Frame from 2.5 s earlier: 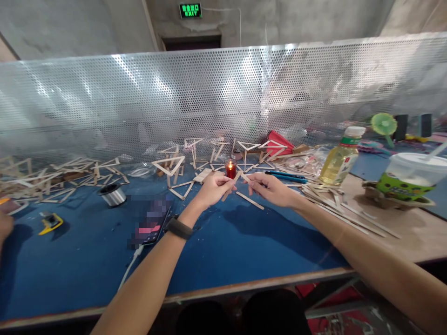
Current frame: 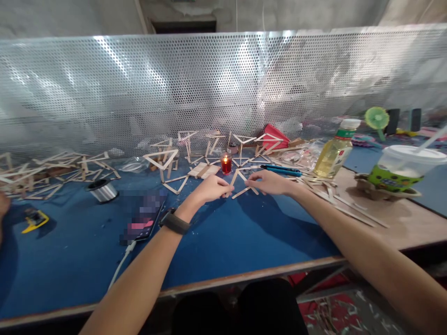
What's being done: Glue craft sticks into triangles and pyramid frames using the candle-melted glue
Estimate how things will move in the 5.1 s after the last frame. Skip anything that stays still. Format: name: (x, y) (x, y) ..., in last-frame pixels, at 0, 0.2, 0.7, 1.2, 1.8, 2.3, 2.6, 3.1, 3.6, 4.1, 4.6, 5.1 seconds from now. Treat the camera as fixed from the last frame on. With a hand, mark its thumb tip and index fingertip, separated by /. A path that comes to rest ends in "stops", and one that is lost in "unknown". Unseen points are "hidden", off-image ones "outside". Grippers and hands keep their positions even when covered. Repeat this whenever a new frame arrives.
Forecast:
V-shaped pair of glued craft sticks: (237, 173) (236, 175) (243, 176) (245, 181) (246, 181) (246, 180) (246, 181) (245, 181) (232, 186) (230, 189) (225, 192) (216, 212)
single wooden craft stick: (242, 193) (247, 196) (247, 196) (247, 196) (247, 196) (247, 196) (247, 196) (247, 196) (246, 197) (244, 206) (243, 206) (247, 208)
left hand: (235, 188)/(231, 195) (235, 188)/(231, 196) (237, 187)/(236, 189) (238, 188)/(236, 190) (238, 192)/(236, 189) (239, 191)/(237, 189) (239, 191)/(237, 189) (234, 189)/(232, 188) (228, 194)/(222, 202) (231, 188)/(227, 195) (235, 194)/(227, 193) (234, 198)/(216, 201)
right hand: (244, 183)/(251, 191) (244, 186)/(250, 194) (246, 188)/(261, 197) (250, 190)/(258, 195) (251, 190)/(259, 195) (252, 190)/(258, 193) (252, 190)/(259, 194) (249, 189)/(258, 196) (256, 196)/(257, 198) (256, 200)/(251, 203) (257, 203)/(249, 206) (258, 192)/(250, 195)

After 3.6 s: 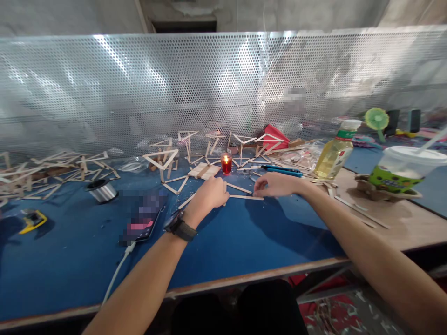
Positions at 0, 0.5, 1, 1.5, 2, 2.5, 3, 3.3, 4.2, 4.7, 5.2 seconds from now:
V-shaped pair of glued craft sticks: (232, 186) (231, 189) (225, 192) (216, 212) stops
single wooden craft stick: (247, 197) (244, 206) (244, 206) (247, 208) stops
translucent glue stick: hidden hidden hidden hidden hidden (262, 153) (231, 140) (232, 149) (227, 149) stops
left hand: (228, 195)/(223, 202) (232, 188)/(227, 195) (235, 194)/(227, 193) (234, 198)/(217, 201) (236, 195)/(221, 200) (233, 189)/(224, 197) (228, 183)/(226, 189) (228, 183)/(226, 188) (223, 185)/(224, 189) stops
right hand: (256, 196)/(258, 198) (256, 200)/(251, 203) (258, 203)/(250, 206) (258, 192)/(250, 195) (261, 186)/(271, 191) (257, 163)/(259, 166) (233, 132)/(234, 143) (232, 143)/(233, 152) (227, 146)/(228, 155) stops

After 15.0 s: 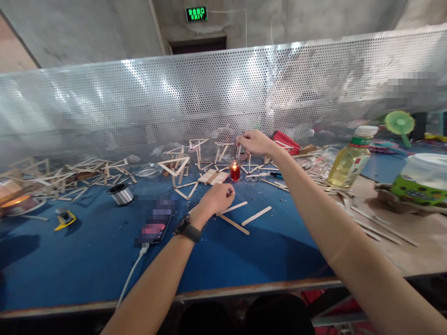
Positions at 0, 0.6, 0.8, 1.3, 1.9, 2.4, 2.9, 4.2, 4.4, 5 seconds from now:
translucent glue stick: (239, 149) (259, 188) (270, 190) (263, 191) (259, 194) (259, 195) (258, 196) (232, 145) (235, 151) (237, 156)
left hand: (233, 194)/(232, 198) (248, 200)/(242, 208) (264, 212)/(248, 220) (261, 212)/(249, 224) (260, 214)/(248, 219) (262, 214)/(248, 220) (263, 215)/(250, 220) (263, 217)/(249, 221) (263, 216)/(245, 221) (265, 215)/(249, 221)
right hand: (239, 139)/(239, 149) (251, 178)/(259, 189) (264, 182)/(271, 191) (257, 184)/(262, 191) (256, 186)/(261, 195) (256, 192)/(258, 197) (256, 193)/(260, 200) (229, 135)/(231, 146) (233, 145)/(236, 153) (235, 153)/(236, 161)

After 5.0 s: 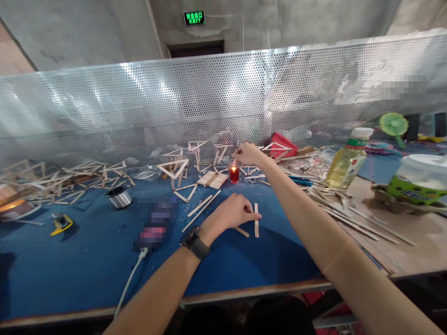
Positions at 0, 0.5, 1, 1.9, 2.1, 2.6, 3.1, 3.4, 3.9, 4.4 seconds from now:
translucent glue stick: (236, 158) (235, 159) (236, 159) (236, 158) (235, 158) (235, 156) (235, 155) (235, 155) (235, 155) (247, 138)
right hand: (234, 155)/(236, 163) (234, 157)/(235, 165) (233, 158)/(235, 166) (234, 157)/(235, 166) (236, 158)/(236, 163) (234, 154)/(238, 162) (234, 154)/(238, 160) (235, 154)/(238, 160) (234, 153)/(238, 160) (248, 130)/(249, 139)

